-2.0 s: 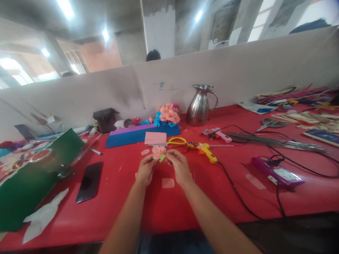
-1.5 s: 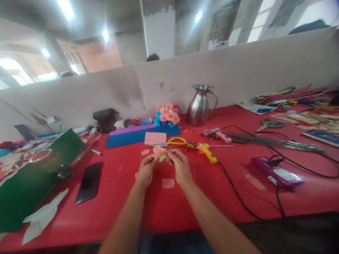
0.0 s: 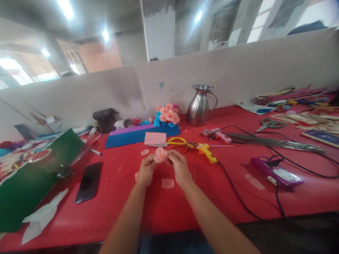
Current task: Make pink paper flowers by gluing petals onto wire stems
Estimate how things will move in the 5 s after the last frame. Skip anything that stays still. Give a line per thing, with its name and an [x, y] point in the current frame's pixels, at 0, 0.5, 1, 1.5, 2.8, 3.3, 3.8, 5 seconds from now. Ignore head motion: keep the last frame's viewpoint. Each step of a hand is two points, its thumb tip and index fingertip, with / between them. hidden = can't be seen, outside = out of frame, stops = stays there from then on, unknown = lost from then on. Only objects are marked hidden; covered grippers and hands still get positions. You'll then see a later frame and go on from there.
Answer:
right hand: [167, 153]/[167, 158] [166, 154]/[167, 159] [164, 156]/[166, 159] [164, 156]/[165, 159] [165, 155]/[167, 161] [165, 154]/[167, 160] [163, 157]/[163, 157] [161, 162]/[158, 164]

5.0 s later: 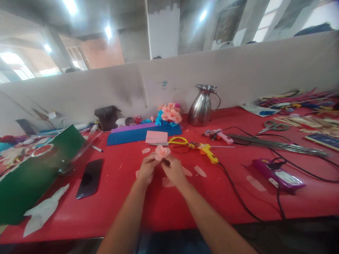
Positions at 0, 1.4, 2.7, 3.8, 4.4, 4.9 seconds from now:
pink paper flower on wire stem: [162, 152] [158, 150] [157, 149] [156, 150] [157, 148] [164, 150]
yellow hot glue gun: [207, 151] [207, 151] [210, 142] [206, 153] stops
pink paper petal: [167, 182] [167, 182] [167, 182] [166, 183] [168, 161] [169, 160]
left hand: [162, 159]/[162, 157] [159, 156]/[159, 156] [158, 156]/[156, 155] [158, 156]/[156, 156] [158, 155]/[156, 155] [166, 161]/[163, 156]
right hand: [163, 161]/[160, 162] [166, 157]/[165, 154] [205, 151]/[206, 147] [170, 181]/[170, 184] [168, 161]/[172, 164] [170, 160]/[173, 163]

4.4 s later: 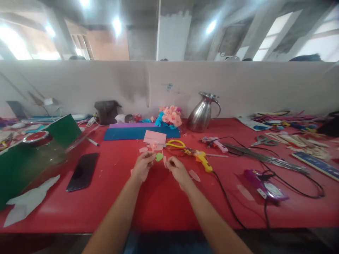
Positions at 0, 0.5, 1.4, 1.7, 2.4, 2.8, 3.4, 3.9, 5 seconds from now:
pink paper flower on wire stem: [156, 148] [163, 151] [155, 149] [153, 149] stops
pink paper petal: [165, 162] [166, 162] [167, 167] [162, 185] stops
left hand: [157, 156]/[154, 155] [164, 163]/[161, 157] [159, 159]/[154, 156] [158, 159]/[154, 155] [159, 158]/[155, 156] [159, 158]/[156, 156] [160, 159]/[159, 156] stops
right hand: [166, 162]/[169, 166] [167, 162]/[170, 165] [168, 168]/[170, 171] [166, 175]/[167, 175] [165, 161]/[168, 163] [166, 162]/[168, 164] [166, 163]/[169, 159] [166, 163]/[168, 159] [167, 161]/[166, 163]

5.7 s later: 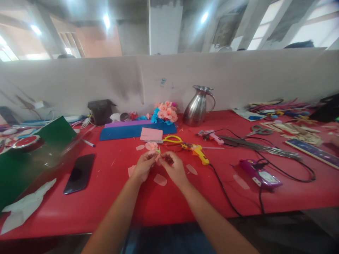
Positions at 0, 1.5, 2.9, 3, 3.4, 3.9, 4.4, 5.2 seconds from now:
yellow hot glue gun: [198, 152] [198, 152] [195, 151] [194, 152] [194, 152] [194, 152] [201, 150] [174, 160]
left hand: [160, 155]/[160, 157] [157, 154]/[156, 156] [159, 160]/[158, 156] [158, 159]/[156, 156] [155, 156]/[154, 155] [156, 158]/[154, 157] [156, 161]/[154, 154] [156, 162]/[155, 158]
right hand: [161, 158]/[162, 158] [161, 159]/[163, 162] [202, 155]/[201, 151] [198, 154]/[198, 149] [174, 160]/[172, 162] [185, 158]/[184, 156] [198, 158]/[197, 152] [176, 167]/[176, 159]

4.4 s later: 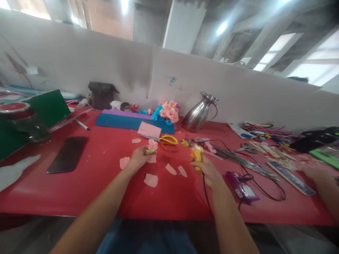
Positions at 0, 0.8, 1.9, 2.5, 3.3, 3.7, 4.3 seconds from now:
pink paper flower on wire stem: [152, 145] [153, 146] [153, 147] [154, 147] [141, 139] [136, 137] [140, 138]
yellow hot glue gun: [198, 155] [171, 159] [170, 158] [170, 161] [200, 153] [200, 156] [200, 156]
pink paper petal: [151, 159] [152, 160] [152, 160] [152, 160] [154, 148] [152, 145] [155, 142]
left hand: [150, 157]/[150, 150] [150, 158]/[150, 154] [149, 157]/[150, 154] [148, 158]/[150, 154] [152, 148]/[149, 145] [151, 145]/[148, 145] [149, 143]/[148, 143]
right hand: [192, 162]/[192, 156] [169, 166]/[170, 159] [169, 165]/[172, 158] [170, 168]/[172, 163] [197, 157]/[198, 160] [158, 155]/[161, 148] [155, 145]/[156, 146]

